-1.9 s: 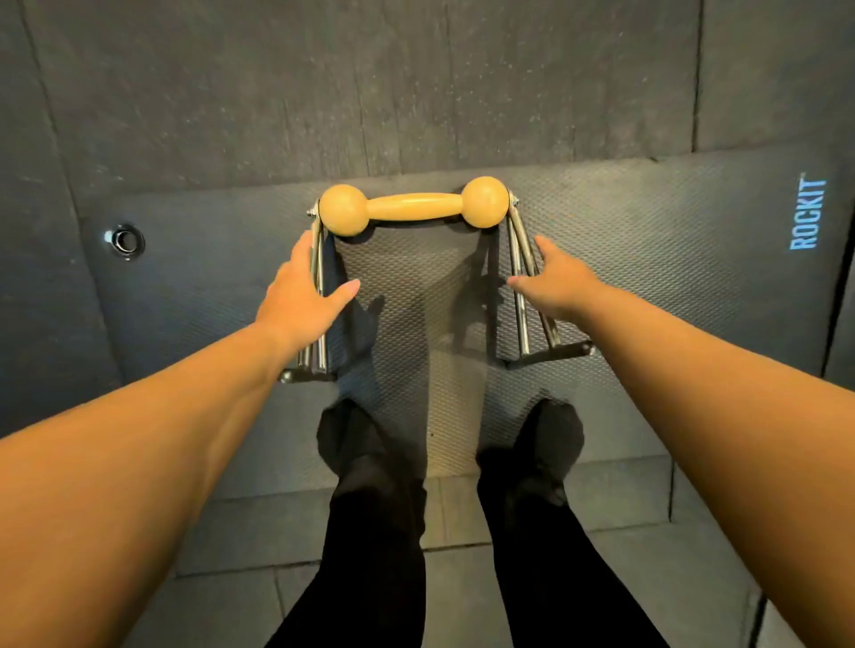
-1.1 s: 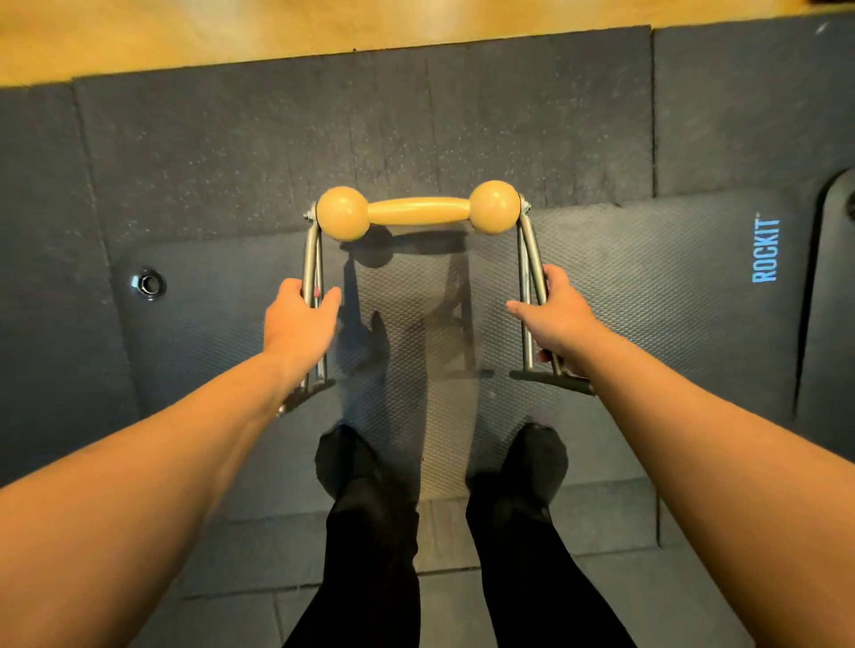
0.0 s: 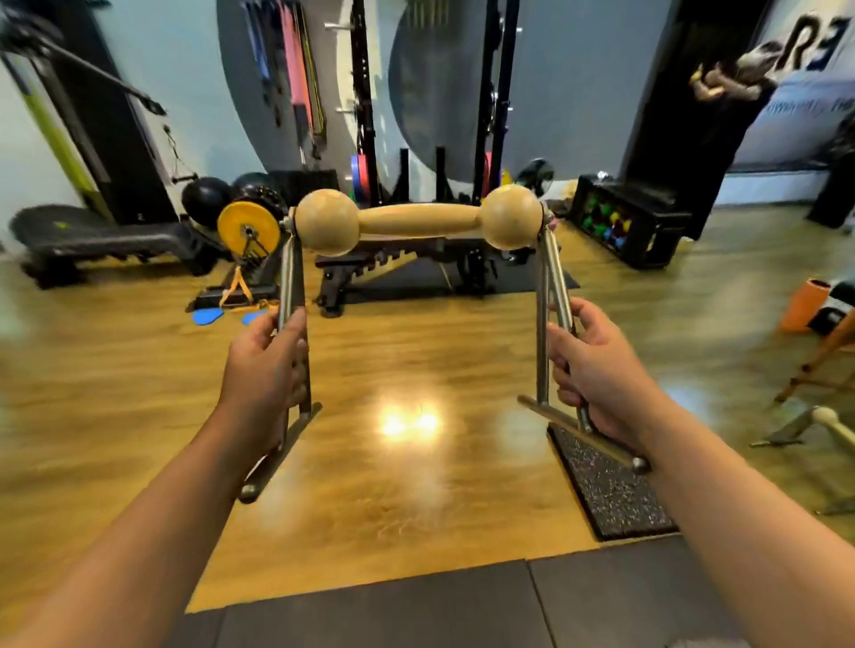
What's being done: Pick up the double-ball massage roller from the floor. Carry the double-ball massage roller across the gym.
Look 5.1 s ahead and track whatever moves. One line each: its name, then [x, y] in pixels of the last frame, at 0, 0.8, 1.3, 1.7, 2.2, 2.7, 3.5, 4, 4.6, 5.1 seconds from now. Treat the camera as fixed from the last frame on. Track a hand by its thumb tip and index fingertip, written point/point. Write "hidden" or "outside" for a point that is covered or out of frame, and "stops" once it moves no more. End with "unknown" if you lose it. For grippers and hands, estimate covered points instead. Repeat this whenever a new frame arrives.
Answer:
wooden double-ball massage roller on metal stand: [419, 222] hidden hidden hidden outside outside outside outside outside outside

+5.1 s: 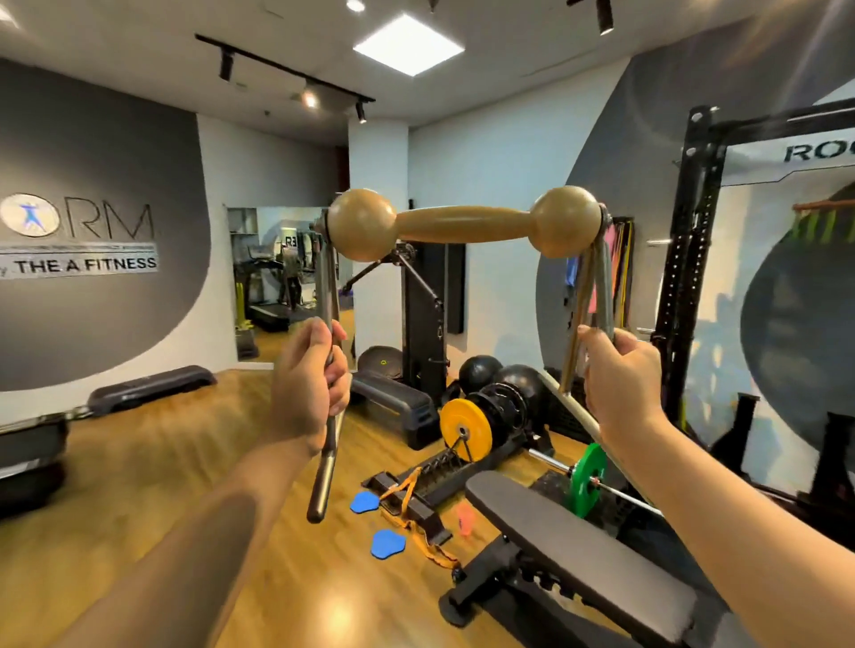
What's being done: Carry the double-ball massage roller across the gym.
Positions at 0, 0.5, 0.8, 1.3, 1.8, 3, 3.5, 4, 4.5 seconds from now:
wooden double-ball massage roller on metal stand: [464, 224] [375, 232] [348, 241] [323, 251] [266, 250] [207, 254] [184, 249] [179, 250] [170, 250]
left hand: [320, 321]/[347, 340] [277, 292]/[294, 306] [271, 292]/[286, 302] [269, 290]/[282, 301] [216, 282]/[231, 292] [172, 276]/[181, 286] [152, 265]/[158, 276] [152, 266]/[158, 274] [145, 263]/[150, 271]
right hand: [586, 326]/[578, 354] [448, 299]/[450, 317] [410, 294]/[409, 307] [370, 289]/[371, 303] [311, 285]/[313, 291] [243, 279]/[243, 284] [218, 273]/[217, 278] [209, 268]/[210, 273] [197, 267]/[197, 270]

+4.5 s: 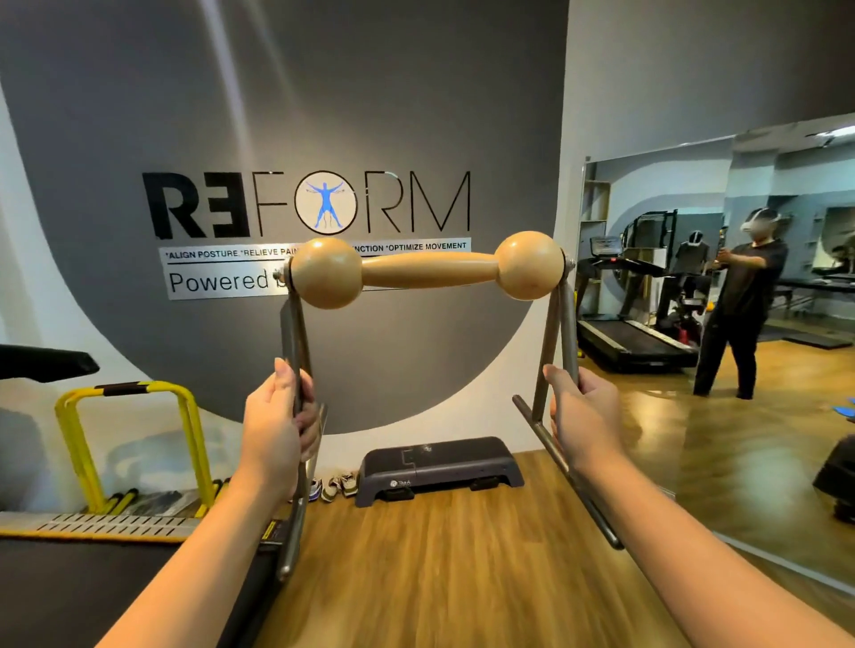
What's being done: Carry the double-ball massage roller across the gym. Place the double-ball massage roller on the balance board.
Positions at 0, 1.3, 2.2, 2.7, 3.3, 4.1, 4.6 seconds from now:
wooden double-ball massage roller on metal stand: [429, 270] [425, 271] [403, 304] [406, 333] [406, 380] [407, 416] [407, 420]
left hand: [288, 354]/[317, 391] [380, 299]/[386, 315] [369, 324]/[374, 331] [377, 354]/[382, 350] [380, 398]/[382, 396] [383, 433]/[382, 433] [383, 438]/[382, 439]
right hand: [547, 361]/[540, 385] [467, 303]/[465, 312] [434, 330]/[432, 334] [435, 354]/[435, 356] [431, 401]/[433, 402] [430, 433]/[428, 432] [430, 438]/[430, 437]

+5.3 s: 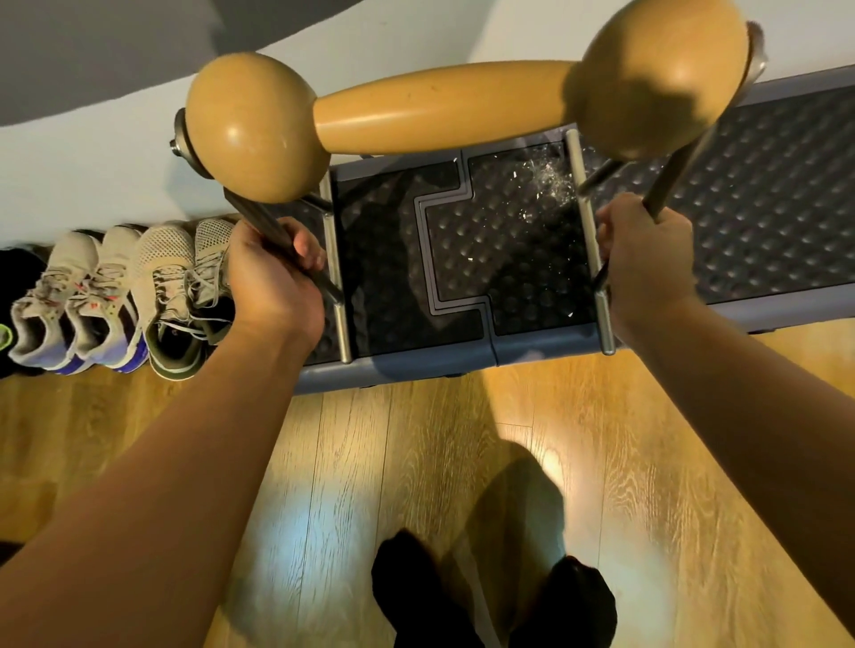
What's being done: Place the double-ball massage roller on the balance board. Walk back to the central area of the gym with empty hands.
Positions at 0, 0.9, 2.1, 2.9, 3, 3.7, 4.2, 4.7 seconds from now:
left hand: [278, 225]/[288, 240] [300, 363]/[319, 332] unknown
right hand: [604, 208]/[611, 223] [565, 307]/[547, 268] unknown

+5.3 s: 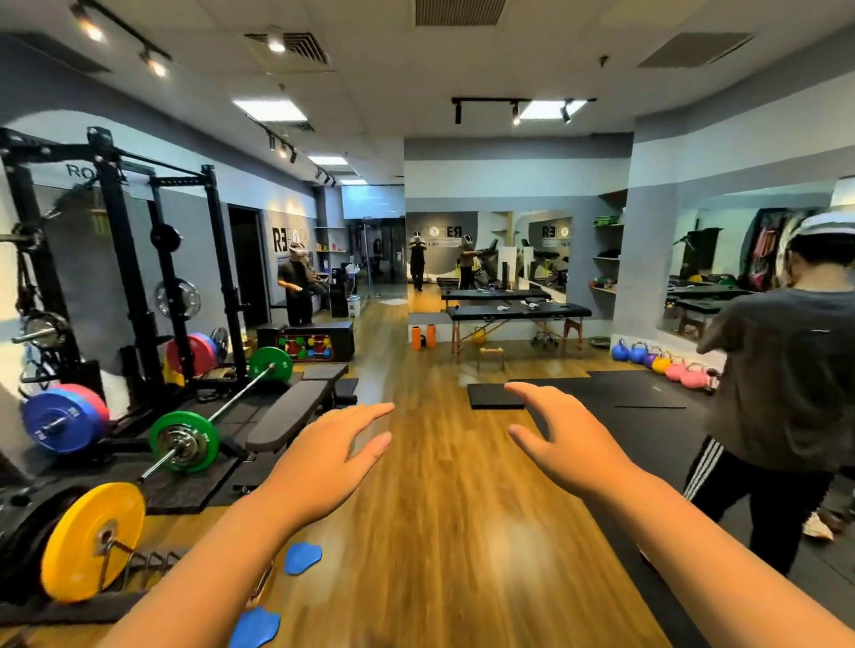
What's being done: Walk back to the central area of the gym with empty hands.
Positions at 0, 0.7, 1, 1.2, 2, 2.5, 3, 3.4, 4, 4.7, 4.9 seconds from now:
left hand: [386, 427]/[394, 395] [391, 319]/[396, 311] [409, 304]/[412, 296] [424, 292]/[426, 284] [443, 278]/[444, 273] [465, 277]/[466, 273] [482, 278]/[483, 275] [491, 276]/[491, 274] [500, 280]/[501, 278] [494, 286]/[494, 285] [492, 286]/[492, 285]
right hand: [506, 420]/[503, 377] [444, 323]/[444, 305] [449, 304]/[451, 291] [458, 290]/[459, 278] [467, 278]/[468, 270] [482, 276]/[483, 270] [498, 276]/[497, 272] [504, 277]/[503, 273] [511, 281]/[511, 278] [502, 286]/[501, 285] [500, 287]/[499, 286]

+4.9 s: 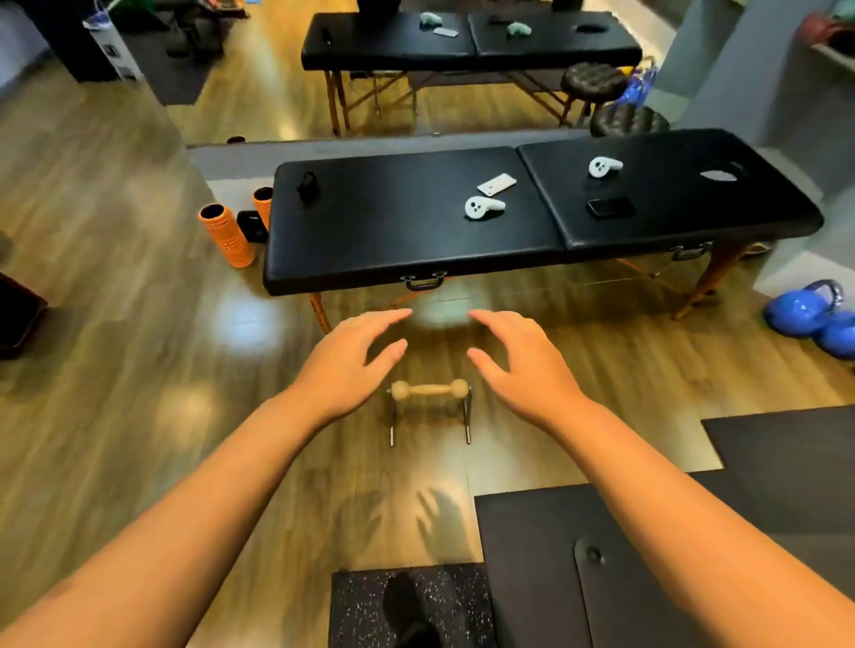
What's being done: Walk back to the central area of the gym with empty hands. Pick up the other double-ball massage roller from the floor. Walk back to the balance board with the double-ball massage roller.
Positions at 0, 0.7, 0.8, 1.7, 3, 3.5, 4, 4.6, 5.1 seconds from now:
wooden double-ball massage roller on metal stand: [430, 390] [430, 390] [430, 390] [431, 397] [414, 331] [390, 198] outside outside outside
left hand: [401, 341]/[408, 309] [429, 365]/[427, 334] [428, 379]/[421, 347] [408, 416]/[391, 411] [373, 360]/[372, 373] [332, 247]/[330, 253] [208, 79]/[193, 88] outside outside
right hand: [474, 349]/[471, 312] [465, 353]/[471, 329] [463, 361]/[473, 337] [452, 415]/[467, 404] [464, 373]/[471, 369] [462, 247]/[469, 243] [393, 67]/[404, 61] outside outside

